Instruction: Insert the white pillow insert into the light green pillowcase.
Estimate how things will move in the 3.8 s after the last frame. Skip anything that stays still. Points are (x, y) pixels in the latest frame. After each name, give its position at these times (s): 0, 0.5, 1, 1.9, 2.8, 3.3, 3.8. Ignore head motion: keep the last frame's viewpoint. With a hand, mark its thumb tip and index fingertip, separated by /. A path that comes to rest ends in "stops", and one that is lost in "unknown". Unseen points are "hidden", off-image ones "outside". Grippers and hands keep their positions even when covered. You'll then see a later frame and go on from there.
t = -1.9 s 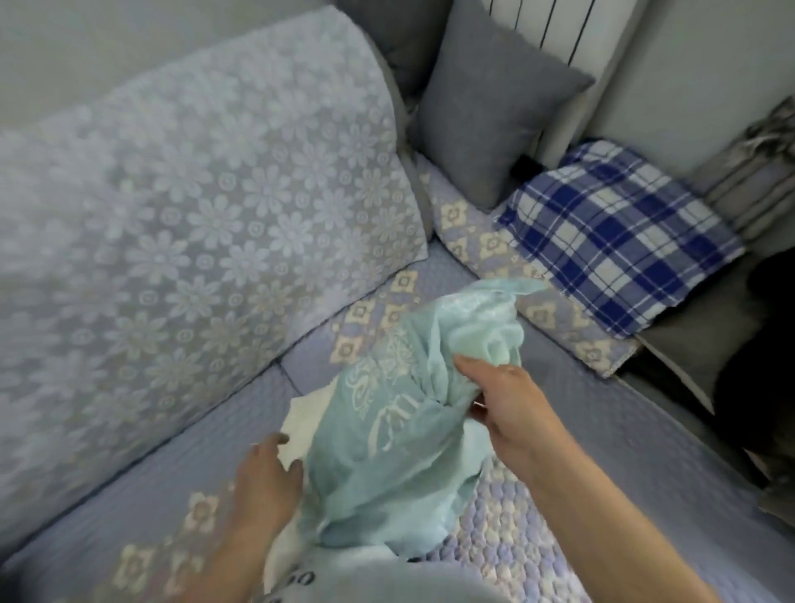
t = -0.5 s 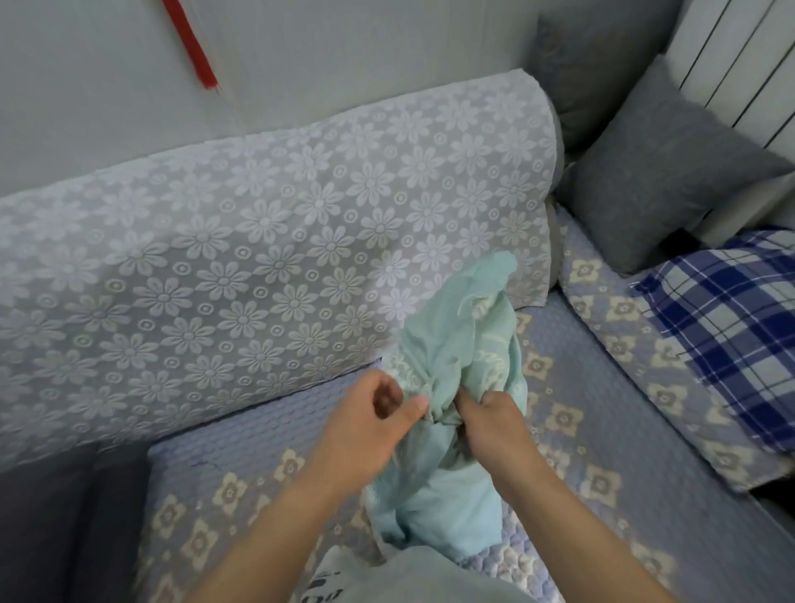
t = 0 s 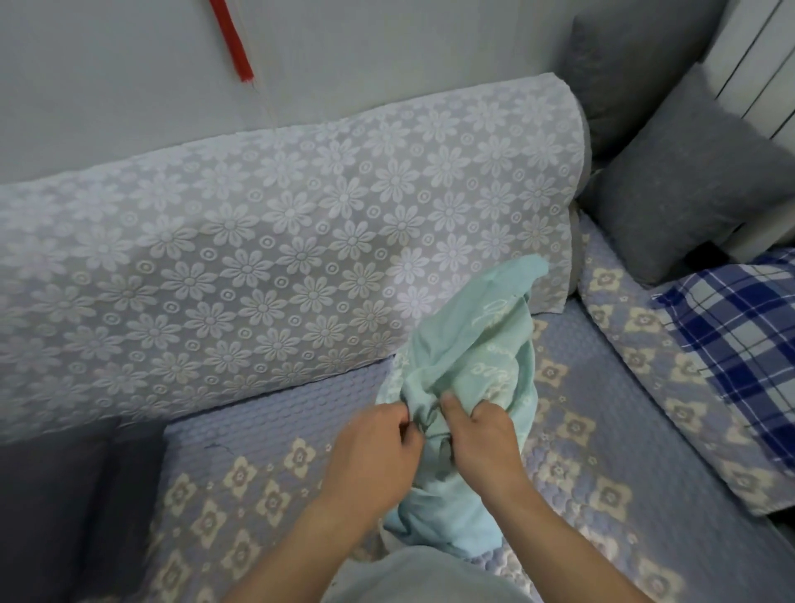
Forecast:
light green pillowcase: (460, 404) (458, 406) (456, 400) (470, 410) (573, 463) (593, 454) (507, 408)
white pillow insert: hidden hidden hidden hidden (438, 450) (485, 457) (466, 480)
left hand: (412, 416)/(399, 438) (427, 425)/(402, 441) (414, 455)/(399, 465) (399, 425)/(395, 419) (420, 451)/(424, 446) (468, 449)/(485, 439) (446, 482)/(451, 481)
right hand: (448, 390)/(458, 432) (447, 398)/(449, 433) (439, 400)/(450, 441) (499, 372)/(472, 368) (528, 528)/(531, 520) (531, 389)/(544, 393) (476, 461)/(461, 445)

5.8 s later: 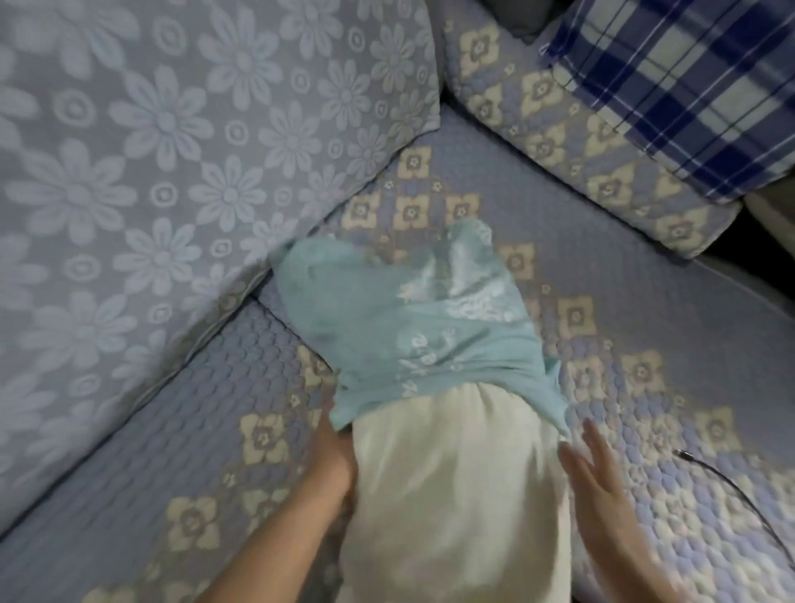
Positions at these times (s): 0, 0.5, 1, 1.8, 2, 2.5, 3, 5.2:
light green pillowcase: (422, 326) (394, 370) (327, 360) (322, 373) (358, 402) (404, 374) (410, 362) outside
white pillow insert: (457, 485) (448, 588) (407, 542) (428, 567) outside outside (407, 589) (496, 67)
left hand: (368, 408)/(373, 394) (338, 555)/(330, 523) outside (325, 514)/(344, 506) (362, 568)/(386, 554) (355, 583)/(340, 572) (332, 509)/(318, 475) unknown
right hand: (578, 452)/(610, 420) (501, 459)/(495, 440) (505, 438)/(509, 434) (423, 379)/(414, 344) (518, 432)/(505, 399) (468, 570)/(440, 552) (493, 504)/(510, 462) outside/(783, 265)

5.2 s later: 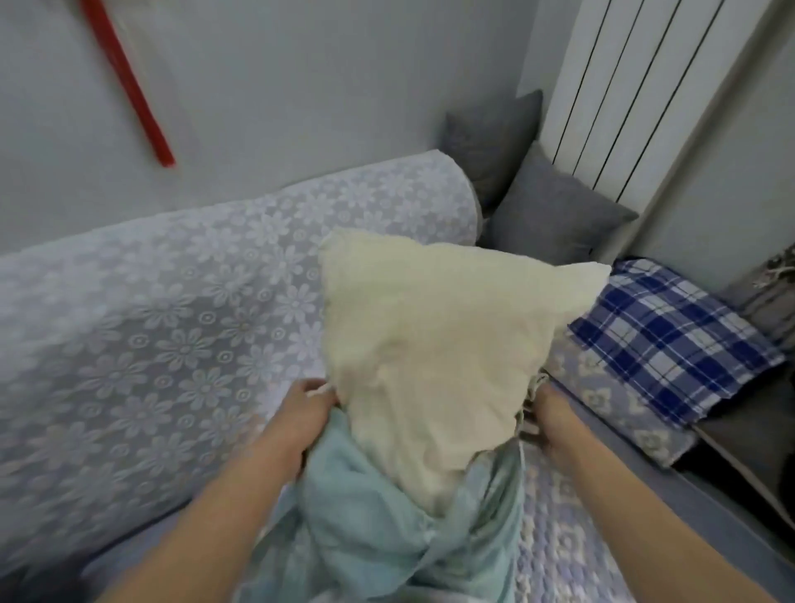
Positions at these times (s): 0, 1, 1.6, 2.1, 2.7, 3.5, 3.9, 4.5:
light green pillowcase: (391, 535) (356, 588) (317, 528) (314, 486) (323, 484) (374, 282) (410, 330) (300, 426)
white pillow insert: (435, 354) (327, 465) (284, 428) hidden hidden hidden hidden hidden
left hand: (338, 398)/(347, 398) (298, 549)/(310, 550) (270, 477)/(269, 457) (218, 409)/(216, 404) (271, 425)/(274, 433) (267, 127)/(259, 144) (289, 125)/(273, 169) (327, 255)/(296, 284)
right hand: (517, 388)/(500, 398) (419, 523)/(392, 462) (318, 405)/(328, 416) (336, 387)/(339, 388) (321, 398)/(312, 404) (445, 155)/(451, 172) (473, 123)/(478, 164) (414, 224)/(423, 245)

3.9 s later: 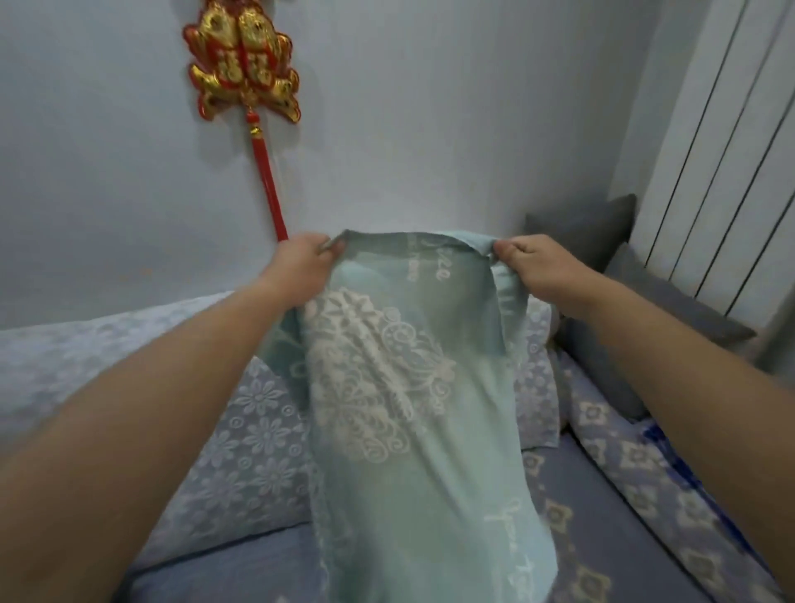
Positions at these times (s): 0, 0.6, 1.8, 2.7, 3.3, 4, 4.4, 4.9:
light green pillowcase: (416, 416) (284, 481) (389, 600) outside (291, 591) (290, 601) (293, 594) (297, 558)
white pillow insert: hidden hidden (404, 601) (404, 601) (404, 601) (404, 601) (404, 601) outside
left hand: (342, 237)/(325, 267) (318, 342)/(294, 361) (325, 547)/(308, 545) (199, 598)/(179, 592) outside/(300, 575) (271, 600)/(275, 576) (382, 582)/(377, 557) (299, 553)/(304, 556)
right hand: (493, 239)/(498, 273) (439, 319)/(445, 338) outside outside (398, 532)/(400, 540) outside outside outside

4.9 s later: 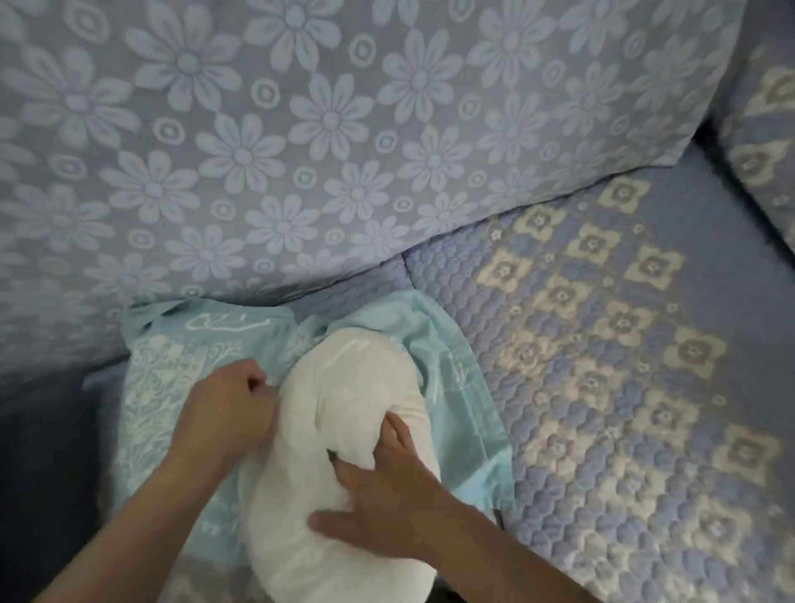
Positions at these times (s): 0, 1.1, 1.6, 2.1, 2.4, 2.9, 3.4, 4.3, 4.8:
light green pillowcase: (255, 392) (235, 395) (237, 414) (244, 424) (253, 429) (259, 433) (252, 440) (277, 427) (288, 459)
white pillow insert: (342, 460) (341, 463) (354, 485) (377, 525) (385, 536) (383, 538) (381, 540) (382, 478) (414, 511)
left hand: (257, 384)/(266, 388) (317, 440)/(362, 423) (347, 437)/(315, 379) (398, 525)/(410, 469) (419, 430)/(403, 396) unknown
right hand: (316, 521)/(326, 451) (375, 351)/(379, 330) (468, 419)/(461, 390) (427, 403)/(408, 402) (443, 447)/(442, 468) (389, 500)/(412, 525) (427, 476)/(429, 491) outside/(450, 584) (528, 597)/(517, 561)

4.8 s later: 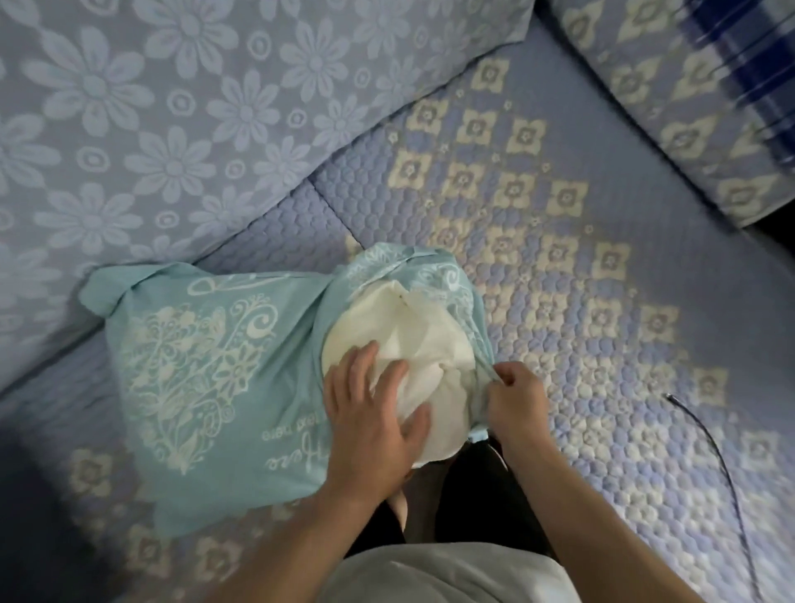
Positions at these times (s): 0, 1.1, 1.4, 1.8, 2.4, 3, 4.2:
light green pillowcase: (273, 379) (305, 367) (297, 368) (307, 374) (320, 380) (314, 506) (298, 600)
white pillow insert: (400, 367) (436, 377) (426, 385) (447, 375) (412, 385) (340, 433) hidden
left hand: (425, 404)/(398, 367) (466, 369)/(450, 325) (447, 426)/(471, 392) (437, 465)/(439, 470) (395, 462)/(410, 485) (312, 557)/(327, 541) (92, 538)/(109, 545)
right hand: (497, 392)/(483, 374) (481, 369)/(479, 380) (489, 388)/(486, 400) (499, 357)/(506, 369) (452, 345)/(440, 331) (419, 409)/(389, 384) outside

